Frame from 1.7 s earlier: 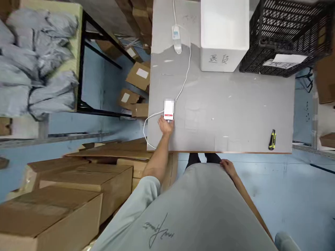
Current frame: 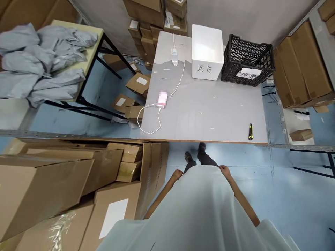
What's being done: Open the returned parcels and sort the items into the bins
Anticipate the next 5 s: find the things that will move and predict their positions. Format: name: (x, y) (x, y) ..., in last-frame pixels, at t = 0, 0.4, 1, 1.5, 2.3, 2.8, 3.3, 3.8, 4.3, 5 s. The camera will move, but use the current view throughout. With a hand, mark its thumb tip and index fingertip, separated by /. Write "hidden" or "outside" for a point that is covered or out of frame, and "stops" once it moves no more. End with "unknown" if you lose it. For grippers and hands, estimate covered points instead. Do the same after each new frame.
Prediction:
cardboard box with wide white label: (42, 192) (42, 192) (42, 192) (42, 192) (42, 192) outside (126, 115) (183, 110) (188, 107) (188, 107)
taped cardboard box with blue-marked label: (55, 230) (55, 230) (55, 230) (55, 230) (55, 230) (55, 230) (55, 230) (55, 230) (55, 230) (43, 243)
left hand: (187, 171)/(185, 170) (185, 164)/(183, 165) (195, 162)/(193, 162) (187, 164)/(187, 162) outside outside (125, 148)/(105, 135) (191, 125)/(186, 116) (185, 122)/(182, 116) outside
right hand: (219, 166)/(219, 167) (219, 160)/(220, 162) (225, 147)/(225, 146) (217, 145)/(216, 145) (42, 186)/(55, 168) outside/(24, 173) (155, 133)/(157, 127) (195, 120)/(195, 119) (193, 116)/(196, 109) (41, 244)/(51, 211)

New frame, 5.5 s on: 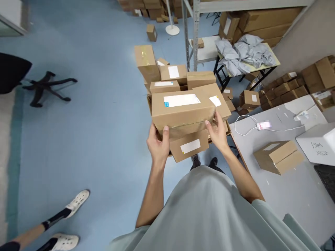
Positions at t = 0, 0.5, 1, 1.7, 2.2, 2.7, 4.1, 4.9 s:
taped cardboard box with blue-marked label: (183, 112) (308, 154) (308, 188) (287, 174) stops
cardboard box with clear-taped seam: (189, 145) (189, 145) (189, 145) (189, 145) (189, 145) (189, 145) (206, 123) outside
left hand: (167, 126)/(162, 117) (302, 151)/(298, 132) (322, 181)/(326, 179) (297, 171)/(299, 168) (301, 174)/(303, 170) (232, 144)/(228, 134) (187, 139)/(175, 117) outside
right hand: (207, 121)/(213, 106) (318, 182)/(323, 179) (307, 204)/(301, 204) (284, 186)/(281, 188) (302, 188)/(300, 185) (260, 155)/(255, 146) (237, 143)/(243, 132) outside

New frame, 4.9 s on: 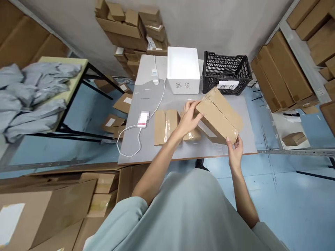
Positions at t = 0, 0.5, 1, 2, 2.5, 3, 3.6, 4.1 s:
cardboard box with clear-taped seam: (218, 117) (215, 124) (210, 121) stops
large cardboard box with long label: (37, 216) (37, 216) (37, 216) (37, 216) (30, 212) (4, 227) (91, 114) (241, 99)
left hand: (200, 114)/(200, 102) (203, 115)/(208, 107) (191, 121)/(193, 114) outside (21, 245)/(16, 246) outside (102, 148)/(75, 132) (234, 116)/(228, 101)
right hand: (227, 138)/(234, 132) (214, 137)/(218, 138) (206, 132)/(207, 131) (28, 242)/(41, 228) (30, 206)/(42, 185) unknown

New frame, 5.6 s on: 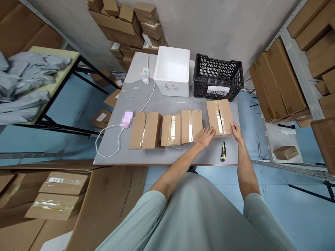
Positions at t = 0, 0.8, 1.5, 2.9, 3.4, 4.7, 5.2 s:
narrow cardboard box with yellow tape: outside outside outside outside outside (150, 138) (141, 138)
left hand: (209, 138)/(216, 131) (155, 152)/(158, 146) outside outside unknown

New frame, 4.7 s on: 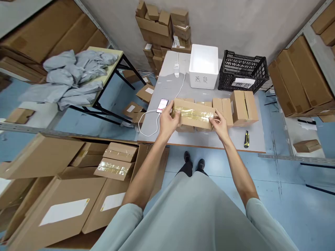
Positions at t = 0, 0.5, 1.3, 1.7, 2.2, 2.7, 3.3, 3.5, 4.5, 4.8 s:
cardboard box with wide white label: (184, 115) (184, 115) (184, 115) (188, 99) (189, 94) stops
taped cardboard box with blue-marked label: (204, 107) (204, 107) (204, 107) (205, 103) (206, 98) stops
cardboard box with clear-taped seam: (224, 111) (224, 111) (224, 111) (224, 111) (224, 111) (223, 107) (222, 98) stops
large cardboard box with long label: (244, 107) (244, 107) (244, 107) (244, 107) (244, 107) (244, 107) (242, 105) (241, 102) (241, 98) (241, 98)
narrow cardboard box with yellow tape: (194, 114) (183, 115) (186, 132) (190, 121) (190, 115) stops
left hand: (180, 111)/(174, 100) (172, 111)/(171, 106) unknown
right hand: (208, 117)/(212, 108) (189, 119)/(199, 108) (191, 134)/(202, 125) (194, 123)/(203, 114) (212, 119)/(218, 115) (224, 120)/(228, 116) (237, 119)/(251, 116) (236, 113)/(249, 113) (196, 117)/(198, 116) (198, 120)/(199, 118)

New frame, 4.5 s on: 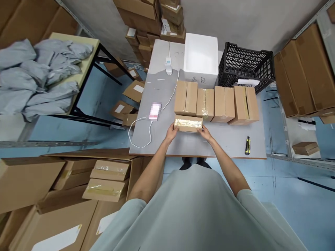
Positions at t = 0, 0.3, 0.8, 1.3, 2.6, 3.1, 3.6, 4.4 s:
narrow cardboard box with yellow tape: (188, 124) (189, 128) (196, 136) (197, 139) (198, 141) (201, 138) (201, 134) (201, 137)
left hand: (179, 127)/(178, 123) (177, 131)/(177, 125) (181, 137)/(180, 134) (185, 146)/(182, 134) (179, 138)/(181, 137) (178, 139)/(183, 134) (176, 139)/(184, 134) (185, 144)/(183, 130)
right hand: (196, 127)/(197, 124) (198, 132)/(199, 128) (206, 142)/(209, 132) (209, 150)/(213, 136) (218, 141)/(214, 137) (222, 139)/(215, 140) (223, 140)/(215, 135) (217, 142)/(213, 136)

